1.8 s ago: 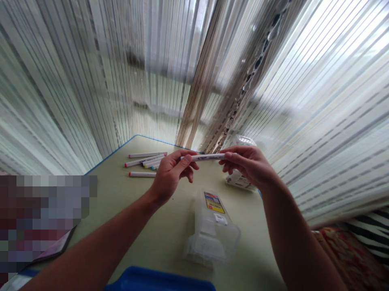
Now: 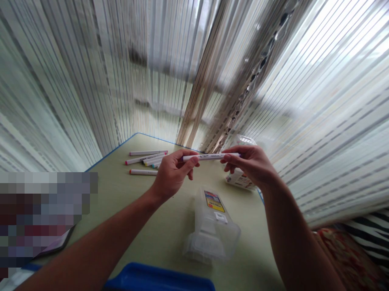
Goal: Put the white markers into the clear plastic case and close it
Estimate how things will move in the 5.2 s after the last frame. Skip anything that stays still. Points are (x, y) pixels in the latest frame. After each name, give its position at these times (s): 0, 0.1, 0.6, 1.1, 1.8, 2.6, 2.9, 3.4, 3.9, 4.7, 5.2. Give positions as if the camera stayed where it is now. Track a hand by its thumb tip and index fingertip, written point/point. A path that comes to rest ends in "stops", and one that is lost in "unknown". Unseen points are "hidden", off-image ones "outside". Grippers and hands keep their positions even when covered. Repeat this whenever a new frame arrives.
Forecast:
left hand: (201, 158)/(199, 157) (201, 158)/(199, 156) (198, 154)/(200, 154) (190, 150)/(198, 153) (196, 154)/(198, 153) (201, 160)/(200, 157) (199, 157)/(200, 156) (196, 155)/(199, 154) (190, 151)/(198, 152) (198, 154)/(199, 153) (203, 160)/(200, 157)
right hand: (223, 157)/(221, 155) (224, 158)/(221, 153) (229, 154)/(222, 152) (234, 149)/(223, 149) (234, 148)/(224, 149) (226, 157)/(222, 152) (227, 156)/(223, 152) (230, 154)/(224, 151) (235, 151)/(226, 148) (231, 154)/(224, 150) (224, 158)/(221, 154)

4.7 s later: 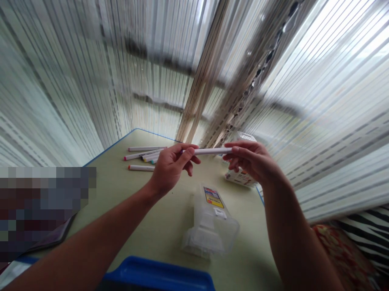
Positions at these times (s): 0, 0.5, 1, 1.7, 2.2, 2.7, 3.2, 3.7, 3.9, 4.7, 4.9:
left hand: (198, 150)/(199, 149) (203, 156)/(199, 153) (200, 153)/(200, 151) (191, 147)/(198, 148) (190, 146)/(199, 149) (198, 150)/(199, 149) (202, 153)/(199, 151) (201, 154)/(200, 152) (199, 152)/(199, 151) (190, 147)/(198, 147) (190, 146)/(197, 147)

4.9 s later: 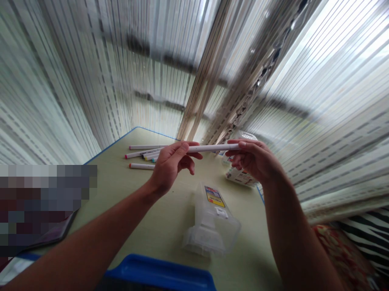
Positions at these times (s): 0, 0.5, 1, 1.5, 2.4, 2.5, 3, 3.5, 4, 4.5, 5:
white marker with dark purple ends: (213, 148) (212, 148) (210, 147) (205, 154) (200, 164) (200, 163) (205, 160) (215, 170) (220, 174) (219, 175) (221, 177)
right hand: (238, 145)/(229, 143) (238, 145)/(228, 143) (236, 144)/(231, 143) outside/(76, 227) (10, 256)/(81, 235) (9, 256)/(79, 235) (248, 126)/(242, 139) (228, 172)/(225, 171) (239, 176)/(232, 174) (236, 180)/(230, 177) (237, 180)/(233, 179)

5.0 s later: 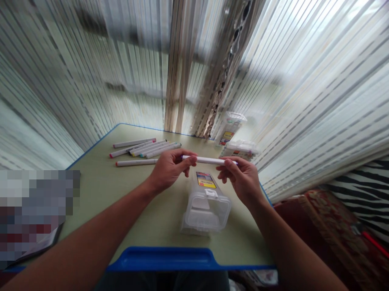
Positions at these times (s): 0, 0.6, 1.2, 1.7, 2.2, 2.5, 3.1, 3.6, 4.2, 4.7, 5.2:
left hand: (200, 158)/(198, 157) (191, 146)/(198, 150) (200, 156)/(199, 155) (202, 160)/(199, 159) (200, 156)/(200, 155) (196, 152)/(199, 154) (192, 148)/(198, 152) (201, 157)/(199, 157) stops
right hand: (226, 160)/(222, 161) (237, 155)/(226, 155) (232, 158)/(225, 157) (223, 164)/(223, 160) (227, 160)/(224, 158) (232, 158)/(225, 157) (237, 156)/(226, 156) (225, 163)/(223, 159) stops

